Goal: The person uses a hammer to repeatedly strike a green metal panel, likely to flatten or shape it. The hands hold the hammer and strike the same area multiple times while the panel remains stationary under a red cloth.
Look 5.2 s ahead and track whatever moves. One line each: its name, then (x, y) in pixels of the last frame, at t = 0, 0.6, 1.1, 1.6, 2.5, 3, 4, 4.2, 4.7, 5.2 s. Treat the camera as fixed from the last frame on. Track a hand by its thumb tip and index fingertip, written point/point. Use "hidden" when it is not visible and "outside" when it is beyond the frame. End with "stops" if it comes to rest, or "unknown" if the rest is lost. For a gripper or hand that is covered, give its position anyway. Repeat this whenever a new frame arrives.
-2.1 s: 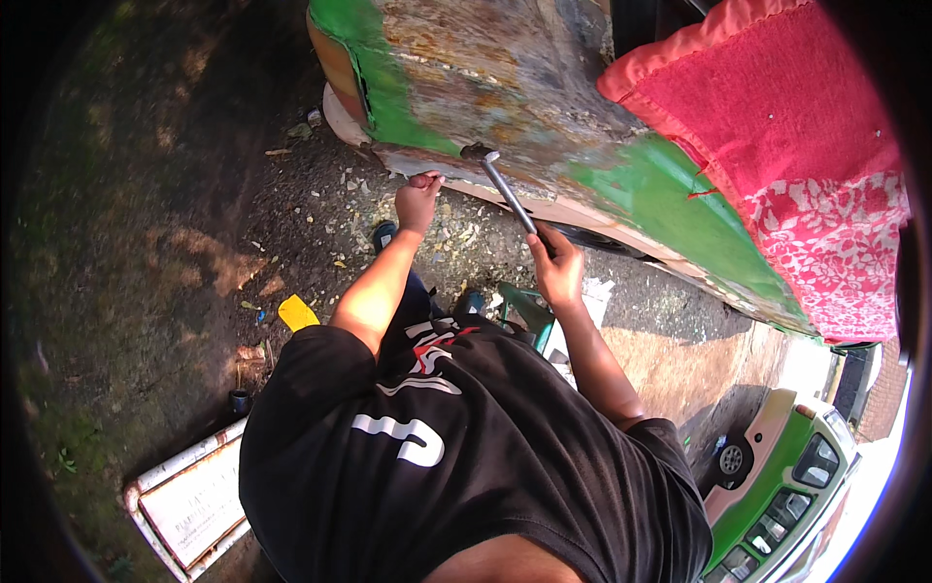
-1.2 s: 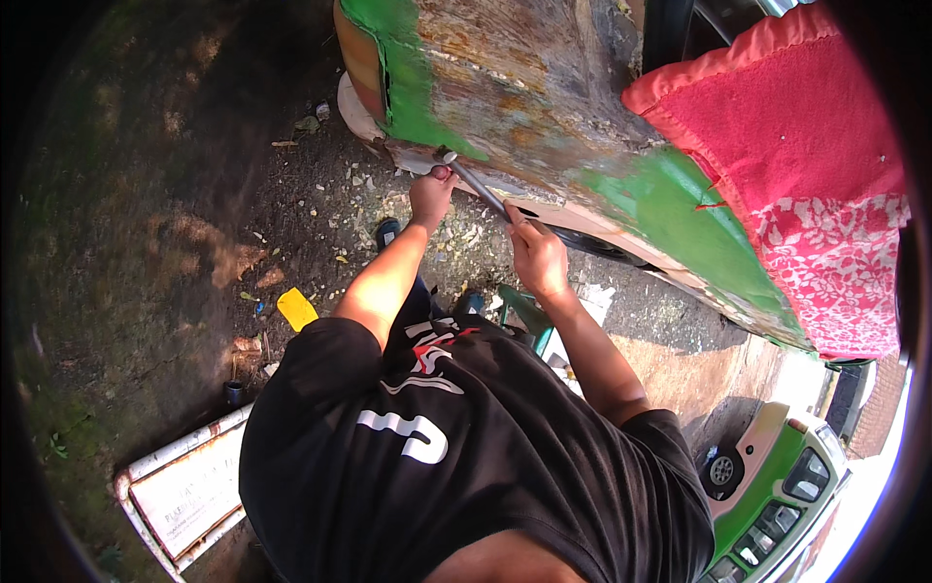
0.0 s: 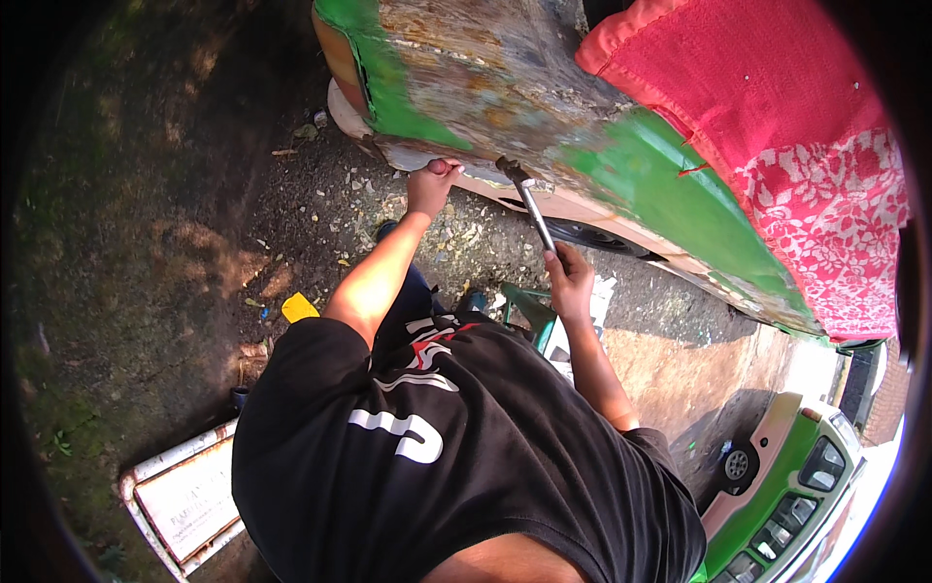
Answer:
metal body hammer with dark grip: (537, 220) (573, 258) (585, 276) (587, 280) (581, 276) (590, 264) stops
red-handled screwdriver: (440, 168) (514, 200) (521, 209) (515, 202) (518, 199) (518, 199) (517, 206) (518, 200) (504, 208) (498, 220)
left hand: (460, 168)/(457, 166) (511, 203)/(514, 196) (515, 211)/(526, 207) (511, 208)/(518, 197) (514, 206)/(514, 195) (516, 206)/(515, 194) (512, 211)/(514, 199) (513, 206)/(514, 194) (500, 215)/(505, 206) (491, 221)/(504, 214)
right hand: (546, 254)/(551, 247) (576, 291)/(579, 285) (585, 308)/(584, 304) (585, 310)/(583, 307) (580, 305)/(579, 303) (576, 291)/(587, 274) stops

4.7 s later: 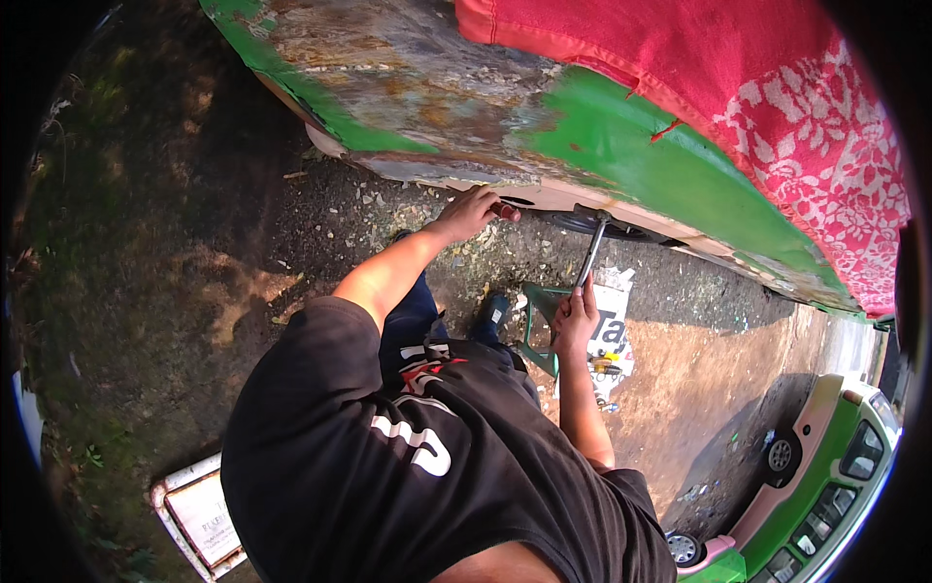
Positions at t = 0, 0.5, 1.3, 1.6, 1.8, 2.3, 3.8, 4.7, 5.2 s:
metal body hammer with dark grip: (590, 257) (589, 259) (578, 246) (578, 246) (576, 245) (521, 227) (562, 239) stops
red-handled screwdriver: (497, 207) (489, 220) (475, 205) (477, 204) (479, 200) (483, 181) (483, 200) (488, 206) (487, 196)
left hand: (493, 214)/(497, 204) (482, 222)/(494, 213) (472, 208)/(479, 198) (472, 206)/(480, 196) (474, 203)/(481, 196) (477, 184)/(482, 180) (477, 202)/(481, 197) (479, 207)/(487, 201) (478, 198)/(484, 193)
right hand: (577, 288)/(587, 270) (577, 291)/(587, 273) (569, 282)/(579, 260) (570, 280)/(578, 258) (569, 280)/(577, 258) (529, 265)/(534, 234) (563, 282)/(571, 259) (563, 270)/(558, 269) (565, 271)/(560, 275)

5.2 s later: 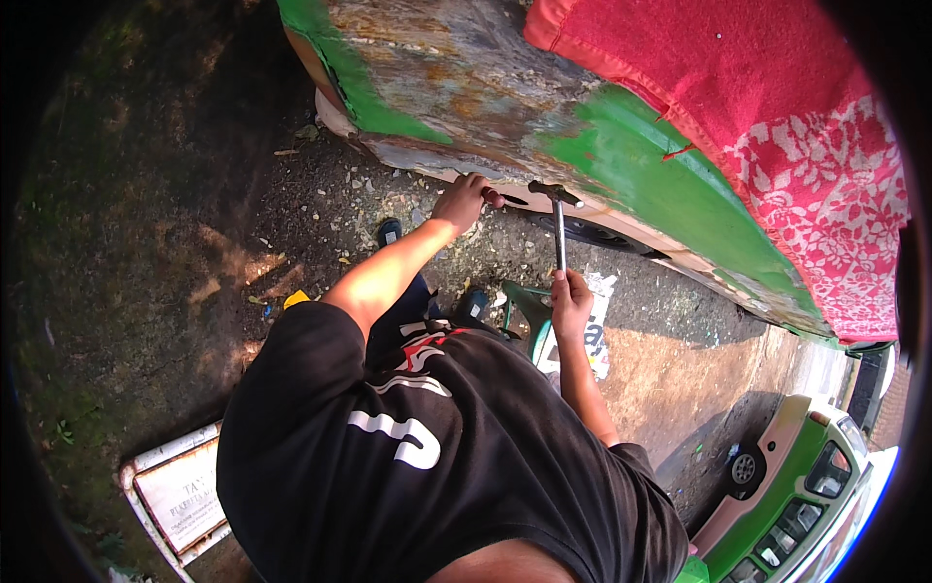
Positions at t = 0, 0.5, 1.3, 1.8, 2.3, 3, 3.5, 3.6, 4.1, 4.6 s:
metal body hammer with dark grip: (561, 242) (567, 239) (565, 235) (556, 228) (566, 238) (564, 231) (561, 233) (561, 233) (543, 221) (505, 191)
red-handled screwdriver: (488, 192) (498, 183) (496, 175) (496, 174) (471, 206) (477, 208) (469, 207) (468, 207) (449, 172) (455, 160)
left hand: (479, 193)/(485, 189) (484, 186)/(490, 177) (485, 182)/(489, 171) (481, 184)/(484, 173) (465, 205)/(472, 199) (474, 214)/(482, 202) (474, 212)/(477, 199) (470, 211)/(474, 198) (460, 172)/(459, 169) (464, 165)/(460, 160)
right hand: (559, 271)/(553, 275) (564, 269)/(559, 264) (557, 270)/(556, 258) (555, 261)/(559, 245) (562, 271)/(564, 262) (562, 267)/(564, 255) (562, 268)/(563, 257) (562, 268)/(564, 256) (549, 258)/(554, 238) (517, 230)/(516, 201)

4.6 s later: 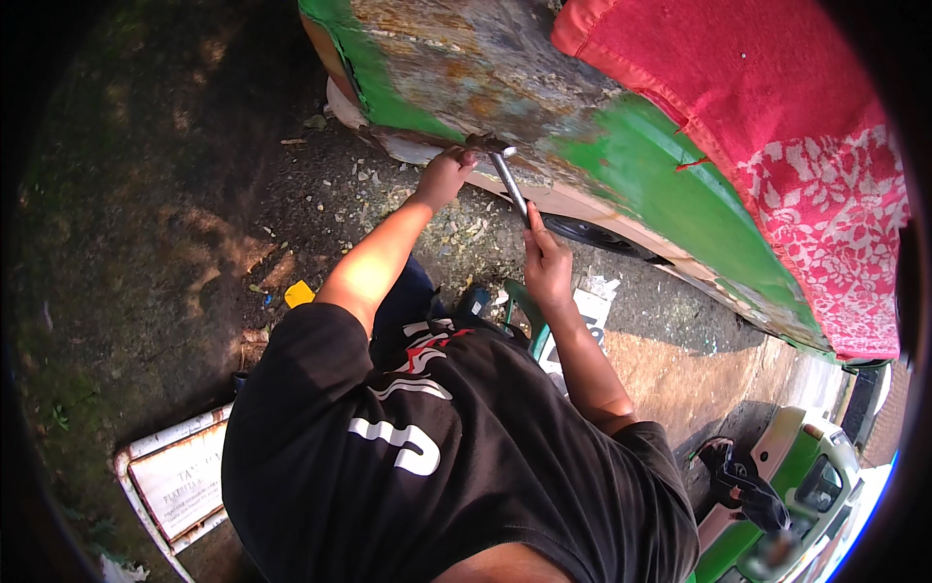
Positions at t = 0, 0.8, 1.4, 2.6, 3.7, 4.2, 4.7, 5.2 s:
metal body hammer with dark grip: (515, 192) (553, 231) (559, 237) (579, 273) (570, 267) (582, 261) stops
red-handled screwdriver: (465, 157) (446, 176) (472, 200) (516, 213) (517, 192) (525, 202) stops
left hand: (474, 163)/(470, 158) (459, 173)/(456, 172) (468, 203)/(476, 194) (508, 213)/(519, 210) (505, 195)/(514, 186) (516, 205)/(524, 199) (514, 198)/(523, 191) (516, 198)/(524, 191)
right hand: (525, 232)/(526, 203) (554, 271)/(562, 247) (560, 276)/(567, 254) (572, 305)/(580, 289) (546, 288)/(556, 274) (568, 286)/(576, 274) stops

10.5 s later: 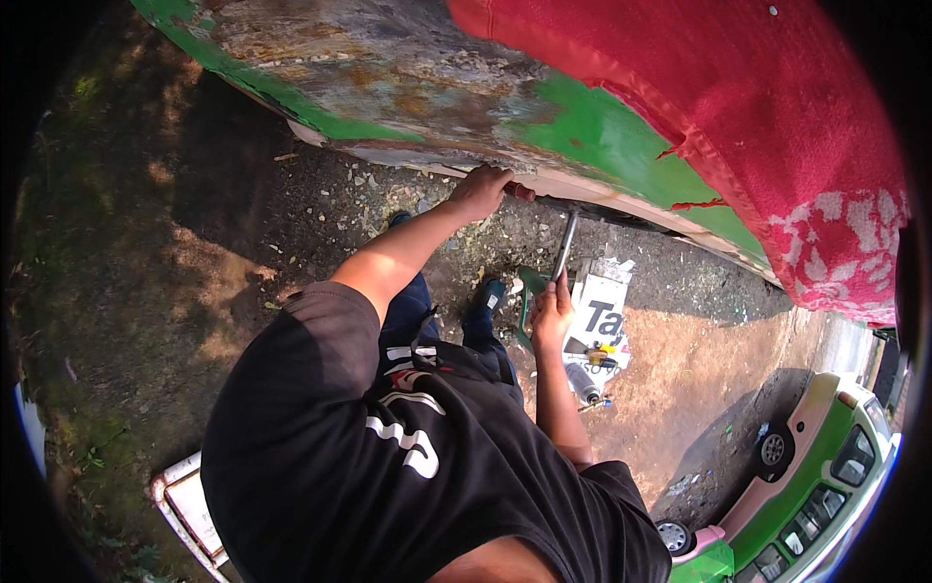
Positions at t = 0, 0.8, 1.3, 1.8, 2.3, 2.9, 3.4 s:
metal body hammer with dark grip: (564, 249) (581, 241) (582, 227) (564, 190) (555, 185) (507, 161) (482, 166)
red-handled screwdriver: (510, 187) (488, 194) (451, 196) (421, 179) (421, 159) (435, 150) (446, 151)
left hand: (498, 187)/(503, 177) (484, 200)/(492, 190) (449, 202)/(460, 191) (436, 177)/(435, 170) (434, 162)/(433, 155) (445, 155)/(440, 149) (449, 156)/(446, 151)
right hand: (553, 286)/(564, 269) (567, 279)/(574, 261) (576, 257)/(568, 272) (564, 222)/(559, 236) (560, 215)/(557, 228) (517, 199)/(521, 198) (507, 199)/(514, 199)

